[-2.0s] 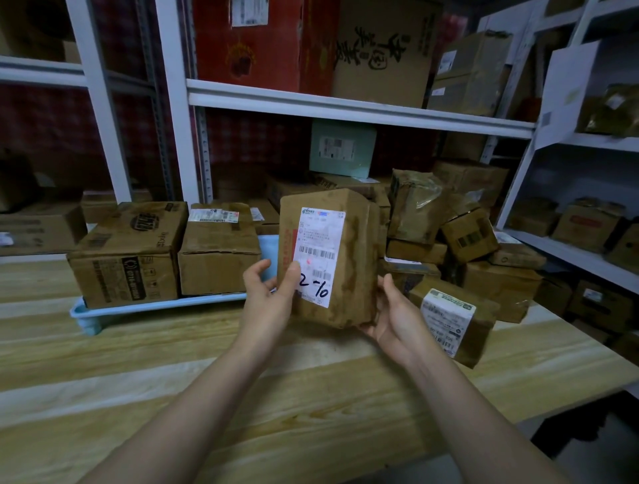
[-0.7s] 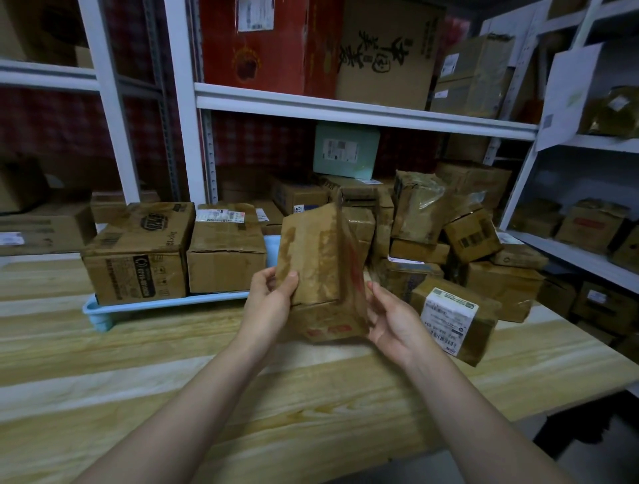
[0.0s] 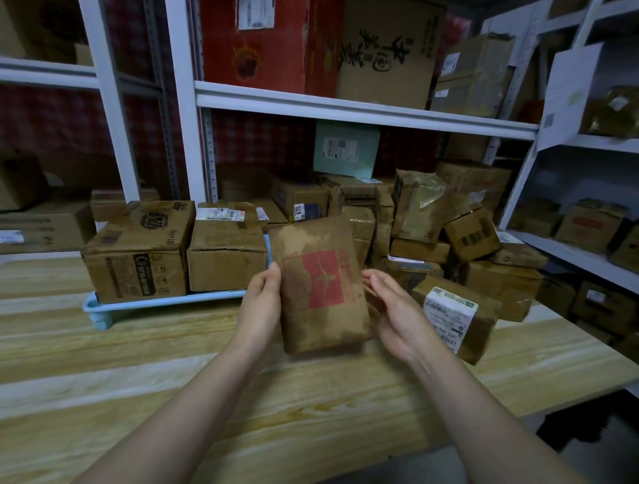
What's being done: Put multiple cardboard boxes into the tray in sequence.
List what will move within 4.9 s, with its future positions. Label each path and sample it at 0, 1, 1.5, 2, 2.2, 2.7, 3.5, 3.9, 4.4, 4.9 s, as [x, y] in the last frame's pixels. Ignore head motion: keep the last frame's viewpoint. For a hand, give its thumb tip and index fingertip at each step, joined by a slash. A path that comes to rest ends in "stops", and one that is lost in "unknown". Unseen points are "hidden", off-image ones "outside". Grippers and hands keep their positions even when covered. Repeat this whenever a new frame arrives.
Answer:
cardboard box with red print and label marked 12-10: [319, 284] [327, 268] [338, 284] [327, 273] [325, 277] [324, 268] [290, 244] stops
left hand: [273, 259]/[286, 269] [255, 246]/[279, 249] [276, 253]/[300, 264] [302, 285]/[276, 267] [311, 290]/[281, 263] [296, 281]/[286, 261] [231, 289]/[241, 297] [227, 292]/[237, 295] [226, 293]/[236, 296] [323, 304]/[312, 296]
right hand: [368, 278]/[358, 273] [370, 274]/[356, 289] [379, 277]/[367, 276] [370, 281]/[371, 271] [368, 274]/[360, 271] [350, 288]/[350, 284] [323, 233]/[326, 236] [314, 257]/[321, 245] [306, 262]/[318, 247] [390, 241]/[397, 228]

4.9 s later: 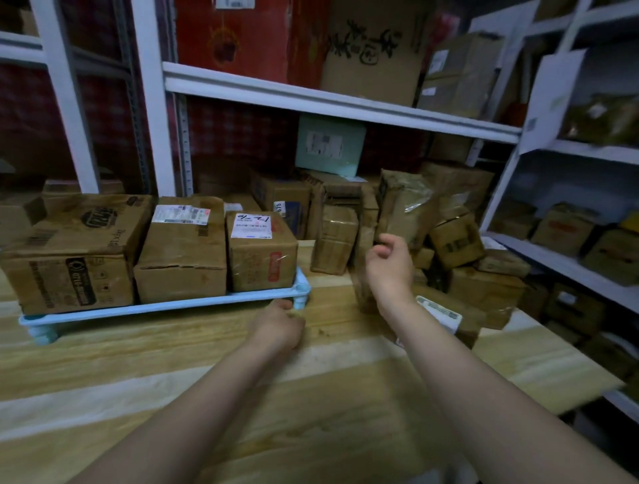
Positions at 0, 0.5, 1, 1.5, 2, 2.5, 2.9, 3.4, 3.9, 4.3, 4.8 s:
taped cardboard box with black stripe: [405, 207] [401, 199] [419, 196] [379, 213] [297, 260] [301, 267] [304, 269] [311, 267] [313, 300] [324, 292] [316, 281]
left hand: [301, 314]/[290, 303] [321, 340]/[301, 336] [317, 345]/[299, 324] [296, 300]/[292, 292] [226, 256]/[243, 256] [218, 256]/[235, 244] [218, 259]/[238, 250] [247, 260]/[246, 253] [233, 257]/[255, 257] [276, 285]/[276, 270] [252, 301]/[253, 290]
right hand: [374, 247]/[382, 233] [390, 210]/[410, 171] [407, 209]/[440, 215] [410, 251]/[410, 249] [349, 286]/[338, 277] [358, 278]/[355, 266] [369, 271]/[358, 266] [371, 283]/[362, 279] [361, 289]/[352, 280] [361, 285]/[348, 280] [354, 291]/[339, 282]

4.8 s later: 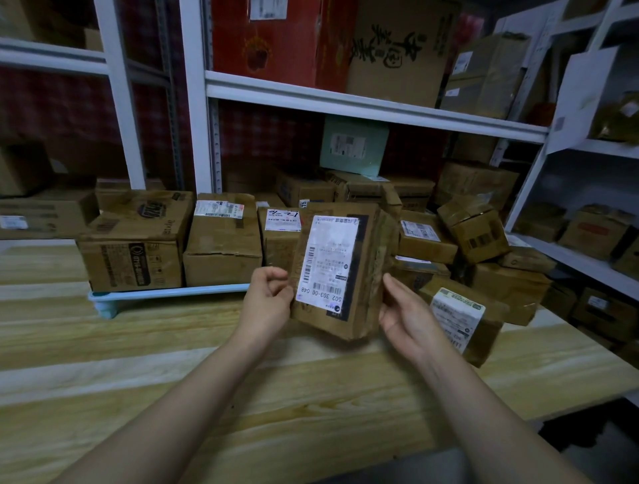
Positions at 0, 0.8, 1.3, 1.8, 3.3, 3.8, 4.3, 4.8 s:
taped cardboard box with black stripe: [344, 269] [344, 265] [329, 265] [329, 269] [296, 201] stops
left hand: [287, 286]/[288, 274] [302, 263]/[305, 273] [290, 272]/[284, 273] [250, 260]/[284, 261] [250, 292]/[249, 277] [247, 301]/[249, 283] [344, 324]/[332, 306] [377, 343]/[366, 320]
right hand: [380, 279]/[366, 271] [367, 278]/[345, 285] [375, 281]/[367, 275] [381, 279]/[385, 261] [310, 224]/[318, 217] [322, 235]/[333, 225] [438, 253]/[434, 242] [472, 239]/[502, 221]

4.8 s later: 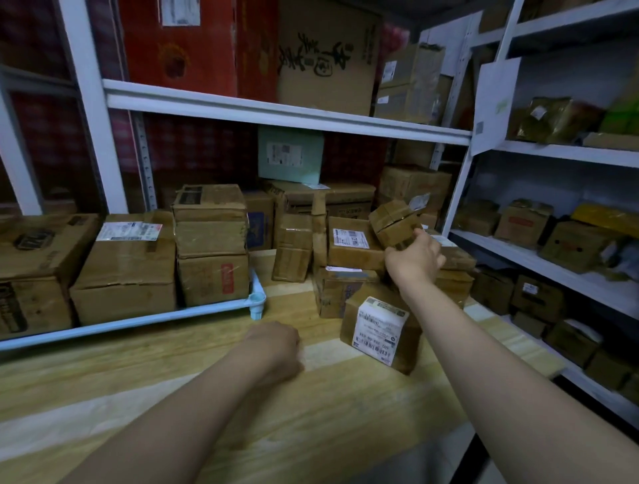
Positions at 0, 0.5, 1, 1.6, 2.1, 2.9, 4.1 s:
flat taped cardboard box with blue-and-white label: [319, 228] [321, 212] [348, 234] [292, 286] [265, 293] [282, 312] [286, 292]
left hand: [304, 363]/[296, 338] [303, 363]/[292, 336] [302, 363]/[295, 335] [207, 277]/[225, 274] [180, 297]/[190, 285] [201, 302]/[195, 300] [210, 306]/[226, 316]
right hand: [393, 245]/[420, 225] [300, 247]/[307, 216] [362, 250]/[379, 222] [349, 294]/[349, 275] [320, 298]/[323, 276] [327, 295]/[332, 292] [296, 317]/[305, 291]

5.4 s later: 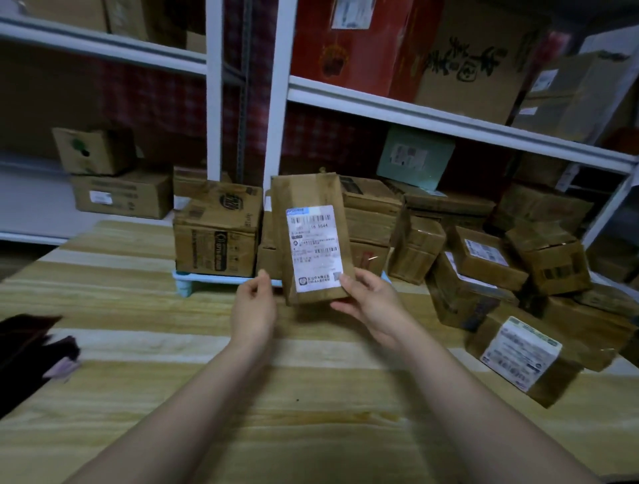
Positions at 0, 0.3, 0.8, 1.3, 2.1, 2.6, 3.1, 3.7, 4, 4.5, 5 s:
flat taped cardboard box with blue-and-white label: [312, 237] [301, 222] stops
flat cardboard box labeled 12V4A-5525: [488, 258] [488, 258] [488, 258] [488, 258] [488, 258] [482, 251] [476, 252] [483, 247] [438, 256] [423, 275] [401, 286]
left hand: [262, 268]/[273, 283] [264, 287]/[249, 290] [273, 296]/[273, 288] [273, 295]/[274, 289] [431, 362]/[408, 332] [428, 367]/[406, 329] [427, 368]/[405, 329] [419, 312]/[403, 302] [371, 238]/[370, 230] [365, 241]/[372, 237] [336, 259]/[347, 264]
right hand: [339, 278]/[336, 273] [319, 233]/[316, 240] [321, 234]/[332, 237] [333, 244]/[328, 242] [507, 284]/[514, 273] [458, 265]/[505, 261] [461, 256]/[512, 269] [484, 283]/[526, 290] [465, 303]/[495, 293] [479, 313]/[483, 304] [466, 303]/[469, 291]

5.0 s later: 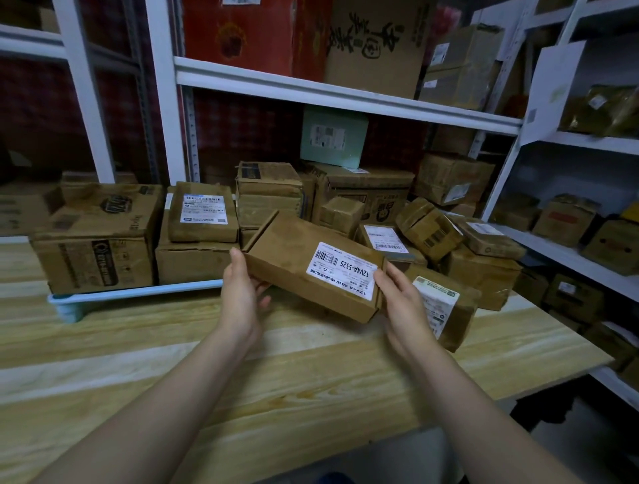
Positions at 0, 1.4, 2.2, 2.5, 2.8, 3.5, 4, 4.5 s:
flat cardboard box labeled 12V4A-5525: [315, 265] [328, 274] [326, 287] [330, 286] [335, 281] [339, 283] [325, 300] [265, 292]
left hand: [236, 248]/[253, 252] [251, 286]/[252, 263] [261, 278]/[257, 268] [263, 283]/[260, 272] [261, 274]/[273, 279] [261, 275]/[271, 270] [258, 279]/[258, 276] [153, 260]/[183, 254]
right hand: [371, 272]/[377, 260] [404, 265]/[388, 266] [383, 272]/[382, 274] [371, 279]/[367, 276] [380, 272]/[376, 263] [432, 262]/[391, 264] [385, 271]/[358, 279] [327, 300]/[318, 299]

